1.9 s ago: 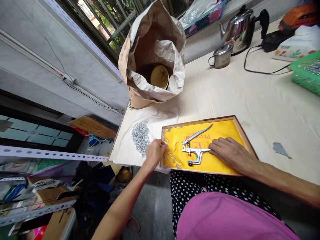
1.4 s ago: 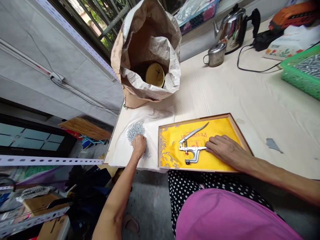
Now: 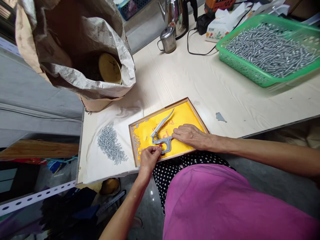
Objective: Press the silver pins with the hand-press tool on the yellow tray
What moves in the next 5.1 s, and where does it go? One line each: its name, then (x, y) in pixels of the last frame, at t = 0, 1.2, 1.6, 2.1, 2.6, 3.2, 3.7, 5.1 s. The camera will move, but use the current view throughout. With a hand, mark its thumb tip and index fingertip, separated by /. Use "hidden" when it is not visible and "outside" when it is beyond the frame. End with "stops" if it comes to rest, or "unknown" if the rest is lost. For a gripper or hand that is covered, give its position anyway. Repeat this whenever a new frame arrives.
silver hand-press pliers: (162, 138) hidden (163, 138) (164, 138) (169, 134) (168, 133) (165, 138) (163, 138)
left hand: (163, 147)/(161, 151) (168, 149)/(162, 153) (167, 149)/(161, 155) (163, 149)/(161, 154) (175, 137)/(172, 125) (174, 138)/(173, 130) (159, 140)/(161, 137) (158, 148)/(160, 150)

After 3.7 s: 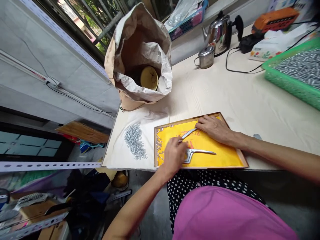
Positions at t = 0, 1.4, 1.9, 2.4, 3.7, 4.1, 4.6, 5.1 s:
silver hand-press pliers: (188, 146) (185, 145) (185, 146) (186, 145) (185, 145) (192, 143) (197, 144) (197, 144)
left hand: (182, 145)/(184, 144) (181, 153)/(181, 156) (181, 153)/(182, 156) (181, 153)/(180, 158) (181, 155)/(178, 162) (194, 152)/(193, 138) (198, 146)/(195, 142) (198, 146)/(194, 143)
right hand: (199, 127)/(198, 129) (198, 150)/(199, 150) (199, 149)/(198, 151) (199, 149)/(198, 150) (201, 151)/(196, 133) (200, 148)/(200, 138) (199, 147)/(201, 139) (198, 147)/(200, 140)

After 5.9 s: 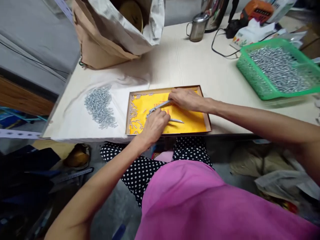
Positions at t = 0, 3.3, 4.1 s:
left hand: (168, 120)/(167, 122) (144, 115)/(145, 115) (155, 118)/(154, 120)

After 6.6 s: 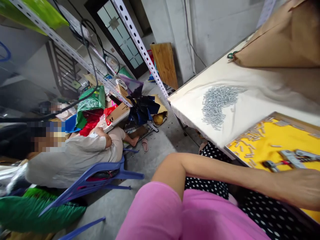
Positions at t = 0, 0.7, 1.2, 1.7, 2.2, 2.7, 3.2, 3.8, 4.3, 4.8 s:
small silver pin: hidden hidden hidden outside (306, 173) (310, 177) (306, 178) hidden hidden hidden

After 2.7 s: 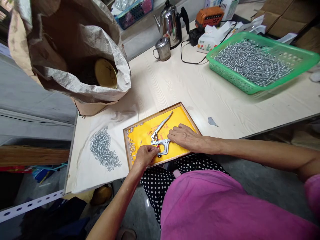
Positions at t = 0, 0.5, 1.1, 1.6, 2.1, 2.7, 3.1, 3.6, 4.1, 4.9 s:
silver hand-press pliers: (162, 139) (162, 140) (166, 138) (169, 138) (159, 141) (160, 145) (158, 144) (158, 143) (163, 137) (164, 137)
small silver pin: hidden hidden hidden hidden hidden hidden hidden (137, 145) (161, 146) (163, 149)
left hand: (162, 149)/(156, 156) (163, 150)/(157, 157) (170, 144)/(166, 130) (171, 140)/(169, 138) (167, 149)/(170, 148) (106, 146)/(110, 147) (107, 147)/(109, 147) (138, 146)/(136, 146) (165, 145)/(161, 149) (168, 148)/(162, 154)
right hand: (173, 140)/(172, 141) (174, 143)/(165, 124) (173, 141)/(169, 130) (172, 137)/(173, 135) (168, 124)/(169, 127) (169, 125)/(169, 128) (168, 124)/(168, 127) (167, 149)/(168, 146) (175, 135)/(176, 138) (174, 138)/(174, 137)

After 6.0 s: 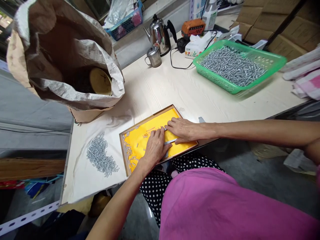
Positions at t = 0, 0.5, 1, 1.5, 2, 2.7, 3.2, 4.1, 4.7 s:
silver hand-press pliers: (165, 139) (169, 139) (169, 140) (156, 141) (157, 145) (155, 144) (155, 144) (156, 142) (157, 145)
small silver pin: hidden hidden hidden hidden hidden hidden (146, 150) (152, 152) (154, 155)
left hand: (170, 142)/(166, 127) (170, 142)/(170, 138) (170, 142)/(169, 140) (168, 149)/(168, 149) (106, 147)/(107, 148) (106, 147)/(110, 146) (148, 151)/(149, 152) (155, 152)/(152, 157) (155, 156)/(153, 161)
right hand: (174, 141)/(168, 131) (173, 139)/(173, 138) (172, 138)/(173, 138) (165, 125)/(167, 127) (165, 126)/(165, 129) (164, 125)/(164, 127) (163, 125)/(165, 126) (165, 139)/(159, 126) (169, 147)/(159, 126)

